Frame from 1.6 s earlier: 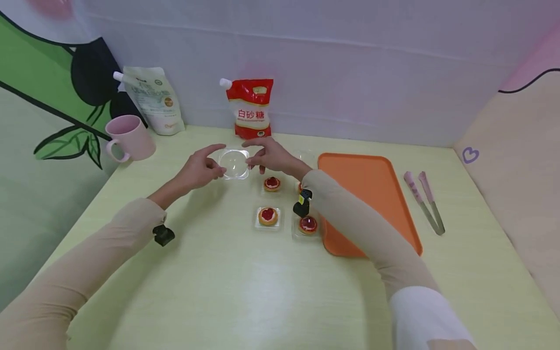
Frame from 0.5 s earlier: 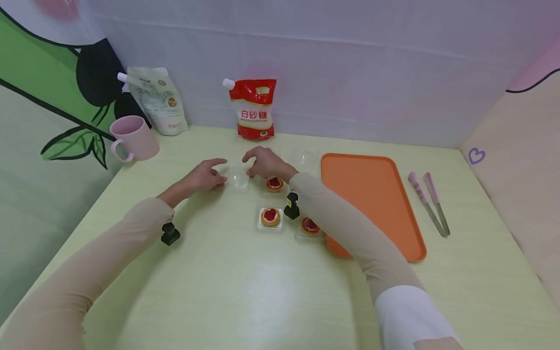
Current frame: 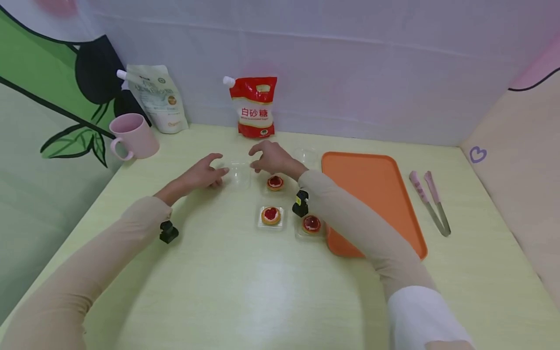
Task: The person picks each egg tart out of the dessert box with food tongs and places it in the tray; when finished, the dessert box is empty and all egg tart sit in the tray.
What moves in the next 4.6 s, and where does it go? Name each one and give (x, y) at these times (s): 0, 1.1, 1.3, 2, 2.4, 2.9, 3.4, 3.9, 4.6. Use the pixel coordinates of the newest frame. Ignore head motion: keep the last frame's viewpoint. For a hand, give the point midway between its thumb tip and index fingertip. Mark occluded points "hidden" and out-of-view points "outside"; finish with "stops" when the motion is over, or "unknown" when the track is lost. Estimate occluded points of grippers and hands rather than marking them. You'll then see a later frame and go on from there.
left hand: (218, 162) (278, 192) (292, 209) (301, 224) stops
right hand: (242, 162) (299, 173) (306, 191) (312, 215) (310, 221) (308, 224) (306, 225) (307, 222) (311, 216)

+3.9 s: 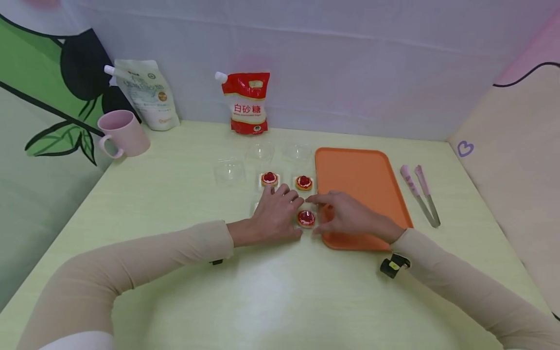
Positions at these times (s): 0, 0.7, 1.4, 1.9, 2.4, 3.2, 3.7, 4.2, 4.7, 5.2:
clear plastic dome lid: (306, 217) (308, 210) (331, 203) (323, 191) (295, 176) (249, 165) (229, 195) (218, 200) stops
left hand: (293, 216) (296, 218) (296, 214) (292, 180) (282, 161) (231, 158) (210, 190) (203, 196) (200, 196) (199, 191)
right hand: (301, 217) (305, 211) (318, 204) (313, 192) (298, 167) (251, 160) (232, 185) (221, 193) (218, 194) (221, 191)

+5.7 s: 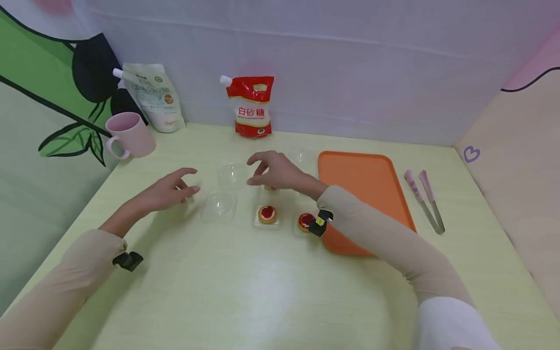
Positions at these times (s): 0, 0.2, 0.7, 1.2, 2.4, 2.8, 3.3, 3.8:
pink-tipped metal food tongs: (427, 201) (427, 201) (427, 201) (427, 201) (426, 184) (388, 176) (326, 187) (300, 204)
left hand: (193, 179) (205, 173) (250, 205) (259, 212) stops
right hand: (240, 174) (259, 161) (339, 148) (411, 174) (413, 184) (377, 176) (322, 190) (295, 207)

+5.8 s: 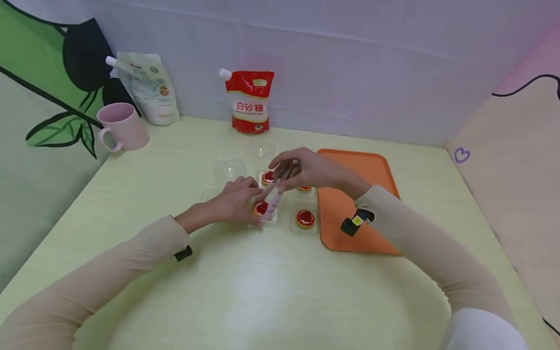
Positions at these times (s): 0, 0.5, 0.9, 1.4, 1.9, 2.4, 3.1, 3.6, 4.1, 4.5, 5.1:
pink-tipped metal food tongs: (278, 185) (278, 187) (279, 187) (279, 185) (281, 184) (281, 185) (304, 169) (354, 143) (368, 150) stops
egg tart with red topping: (261, 209) (261, 209) (261, 209) (261, 209) (263, 209) (263, 209) (277, 191) (325, 161) (344, 166) stops
right hand: (266, 180) (267, 191) (263, 194) (263, 192) (266, 192) (267, 193) (286, 175) (334, 146) (350, 151) stops

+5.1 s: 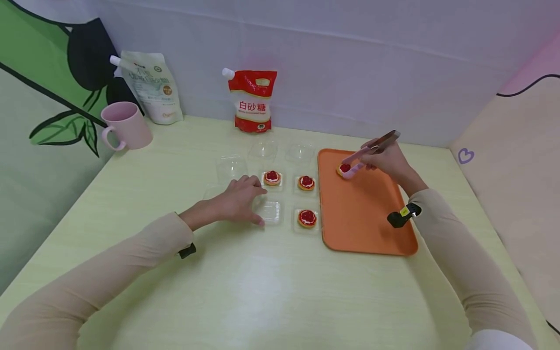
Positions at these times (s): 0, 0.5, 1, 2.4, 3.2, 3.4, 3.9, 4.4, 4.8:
pink-tipped metal food tongs: (370, 153) (372, 147) (348, 141) (289, 154) (287, 155) (289, 153) (316, 142) (371, 137) (395, 147)
egg tart with red topping: (272, 178) (272, 178) (272, 178) (272, 178) (271, 176) (272, 175) (294, 162) (343, 154) (368, 161)
left hand: (259, 208) (259, 208) (260, 196) (262, 176) stops
right hand: (351, 154) (352, 147) (328, 143) (273, 159) (272, 161) (273, 160) (300, 147) (351, 140) (374, 149)

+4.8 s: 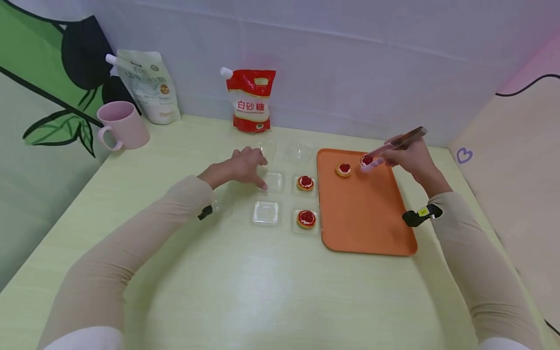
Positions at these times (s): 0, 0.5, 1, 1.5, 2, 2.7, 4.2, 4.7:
pink-tipped metal food tongs: (395, 147) (391, 153) (392, 153) (395, 150) (389, 145) (354, 148) (323, 162) (327, 160)
left hand: (260, 177) (260, 177) (260, 177) (261, 176) (261, 176) (283, 172) (294, 181) (294, 181)
right hand: (374, 148) (373, 154) (374, 155) (376, 151) (369, 146) (334, 151) (309, 167) (311, 166)

